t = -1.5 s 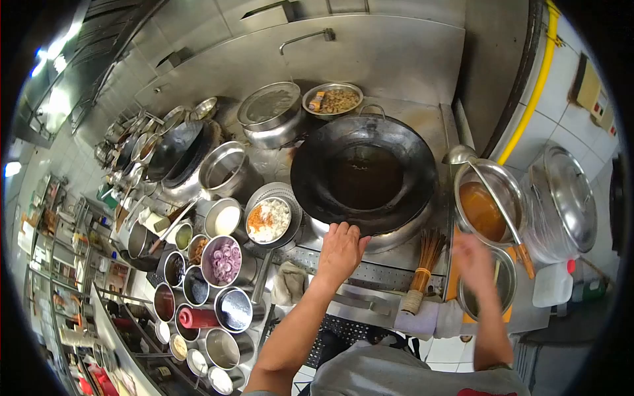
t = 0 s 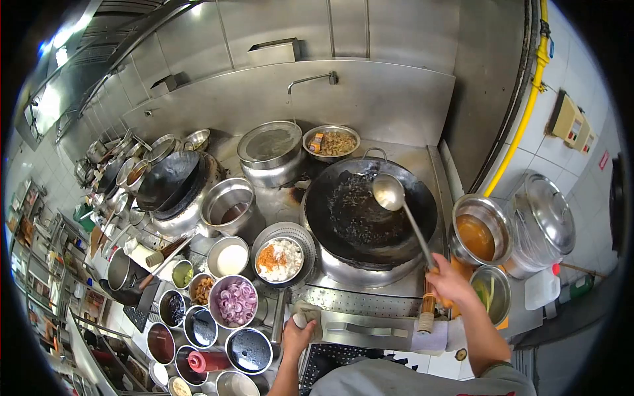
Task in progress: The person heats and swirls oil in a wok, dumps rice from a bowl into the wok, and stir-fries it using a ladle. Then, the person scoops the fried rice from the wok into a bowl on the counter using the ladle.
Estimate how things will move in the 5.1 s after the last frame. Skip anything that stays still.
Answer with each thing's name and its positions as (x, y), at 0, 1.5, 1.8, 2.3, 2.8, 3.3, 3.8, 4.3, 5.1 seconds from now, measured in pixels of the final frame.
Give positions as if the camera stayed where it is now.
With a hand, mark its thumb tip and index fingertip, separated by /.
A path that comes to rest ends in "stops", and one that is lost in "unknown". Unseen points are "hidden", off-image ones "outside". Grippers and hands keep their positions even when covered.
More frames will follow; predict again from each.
steel ladle with wooden handle: (413, 226) (474, 222) (473, 233) (473, 233) (473, 233) (473, 233) (473, 233) (484, 219) (413, 226)
left hand: (314, 323)/(300, 317) (331, 369)/(318, 362) (350, 356)/(339, 347) (345, 360)/(346, 362) (357, 334)/(364, 331) (359, 334)/(362, 333) (365, 350)/(360, 355) (311, 323)/(290, 315) (297, 320)/(319, 311)
right hand: (426, 279)/(428, 261) (464, 253)/(463, 241) (365, 267)/(374, 265) (368, 254)/(378, 254) (372, 253)/(381, 252) (372, 250)/(380, 249) (364, 269)/(371, 266) (507, 270)/(510, 258) (434, 281)/(435, 262)

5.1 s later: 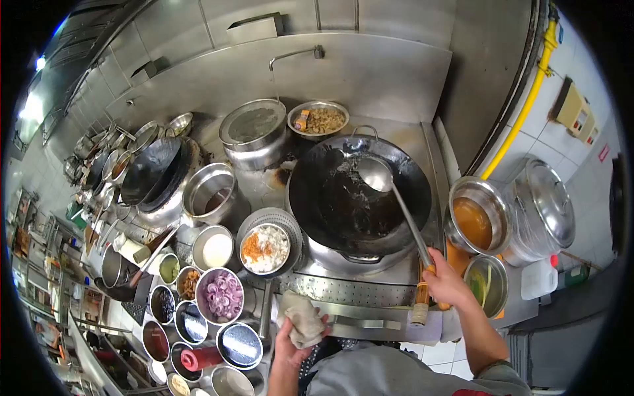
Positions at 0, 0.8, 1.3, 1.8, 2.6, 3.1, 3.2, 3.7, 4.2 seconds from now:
black wok: (360, 196) (360, 196) (361, 196) (358, 200) (272, 170) (254, 165) (252, 166) (254, 186) (338, 195)
steel ladle with wooden handle: (406, 214) (410, 227) (438, 205) (432, 184) (323, 132) (277, 122) (274, 124) (326, 163) (419, 242)
gray folded cloth: (302, 318) (332, 293) (353, 268) (372, 272) (323, 214) (299, 193) (299, 196) (293, 252) (326, 288)
left hand: (283, 317)/(306, 305) (311, 277)/(334, 279) (354, 251)/(364, 255) (370, 259)/(381, 255) (301, 203)/(315, 192) (272, 187)/(285, 172) (272, 191)/(285, 176) (274, 242)/(290, 234) (329, 275)/(343, 272)
right hand: (428, 274)/(430, 253) (437, 277)/(433, 263) (463, 282)/(463, 254) (471, 245)/(464, 213) (383, 174)/(366, 143) (334, 149)/(314, 120) (331, 156)/(313, 127) (375, 255)/(372, 211) (430, 338)/(440, 300)

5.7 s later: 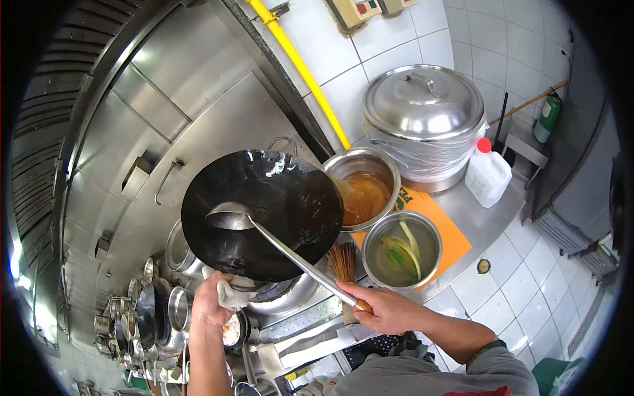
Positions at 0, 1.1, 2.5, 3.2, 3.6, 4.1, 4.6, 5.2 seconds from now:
black wok: (263, 214) (260, 238) (252, 253) stops
steel ladle with wooden handle: (287, 252) (285, 235) (253, 257) (261, 263) (344, 237) (285, 251) (257, 255) (254, 248)
gray folded cloth: (232, 290) (237, 318) (272, 304) (266, 356) (272, 353) (263, 359) stops
left hand: (225, 276)/(233, 274) (230, 305)/(236, 304) (262, 298)/(269, 293) (264, 352)/(264, 352) (272, 352)/(264, 352) (238, 338)/(243, 336) (241, 343)/(244, 344) (229, 338)/(230, 337)
right hand: (359, 315)/(342, 280) (345, 307)/(336, 272) (287, 295)/(283, 270) (303, 288)/(291, 274) (373, 285)/(379, 255) (328, 320)/(328, 283) (297, 297)/(293, 269) (291, 287)/(292, 265)

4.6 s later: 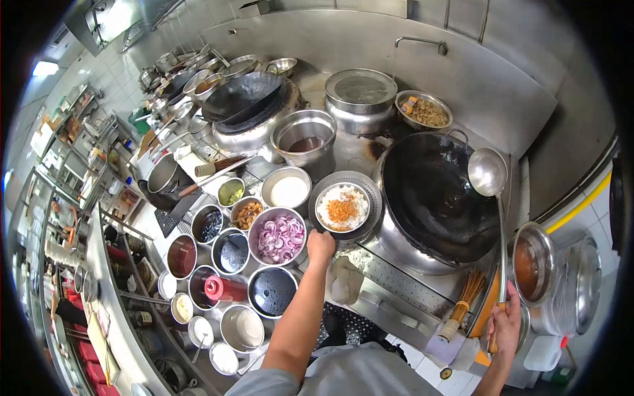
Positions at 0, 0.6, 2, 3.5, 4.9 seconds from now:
steel ladle with wooden handle: (502, 238) (504, 228) (493, 272) (491, 249) (512, 197)
small steel rice bowl: (343, 208) (342, 203) (439, 203) (376, 169) hidden
rice with orange topping: (343, 208) (344, 203) (447, 203) (453, 196) (457, 211)
left hand: (326, 233)/(323, 234) (330, 221)/(330, 220) (426, 213)/(428, 211) (367, 209)/(366, 207) (403, 332)/(406, 315)
right hand: (496, 307)/(508, 283) (503, 296)/(505, 275) (498, 330)/(497, 308) (504, 295)/(507, 269) (547, 139)/(545, 159)

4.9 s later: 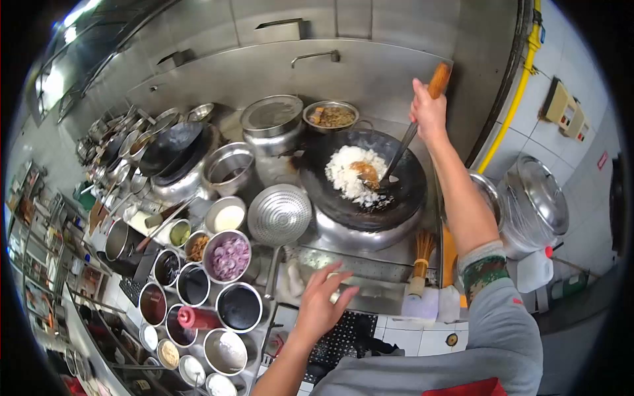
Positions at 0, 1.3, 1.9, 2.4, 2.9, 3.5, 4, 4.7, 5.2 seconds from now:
black wok: (363, 180) (362, 172) (364, 197) (363, 172) (368, 177) (363, 190) (365, 168) (367, 194) (361, 176)
steel ladle with wooden handle: (404, 145) (395, 137) (413, 143) (399, 132) (406, 143) (402, 138) (402, 125) (413, 142) (411, 135)
rice with orange topping: (357, 174) (368, 163) (363, 156) (365, 166) (369, 181) (360, 148) (368, 155) (366, 158) (356, 161)
left hand: (355, 291)/(348, 274) (381, 229)/(374, 219) (378, 276)/(373, 271) (377, 231)/(372, 215) (384, 237)/(378, 235) (375, 261)/(368, 259) (375, 226)/(368, 214) (384, 272)/(377, 272) (376, 239)/(370, 237)
right hand: (417, 85)/(423, 102) (411, 86)/(418, 100) (433, 82)/(444, 101) (412, 82)/(422, 96) (408, 79)/(417, 88) (408, 83)/(422, 100) (411, 76)/(421, 90) (432, 81)/(441, 97) (418, 70)/(433, 89)

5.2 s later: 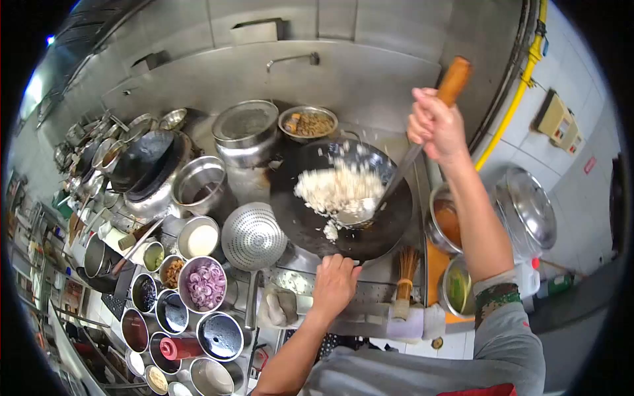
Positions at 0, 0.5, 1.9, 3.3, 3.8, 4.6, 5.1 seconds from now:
black wok: (342, 200) (352, 187) (351, 189) (351, 189) (373, 205) (348, 190) (351, 207)
steel ladle with wooden handle: (404, 166) (381, 162) (389, 161) (391, 170) (423, 175) (384, 170) (403, 170)
rice with orange topping: (338, 189) (354, 190) (348, 191) (352, 183) (381, 185) (348, 185) (349, 204)
left hand: (359, 270)/(352, 269) (360, 259)/(352, 248) (360, 285)/(352, 263) (346, 288)/(332, 266) (361, 293)/(354, 293) (356, 254)/(349, 249) (373, 272)/(364, 267)
right hand: (418, 89)/(433, 112) (397, 112)/(405, 129) (399, 108)/(411, 125) (412, 132)/(416, 149) (422, 112)/(421, 134) (405, 123)/(411, 141) (413, 89)/(427, 104)

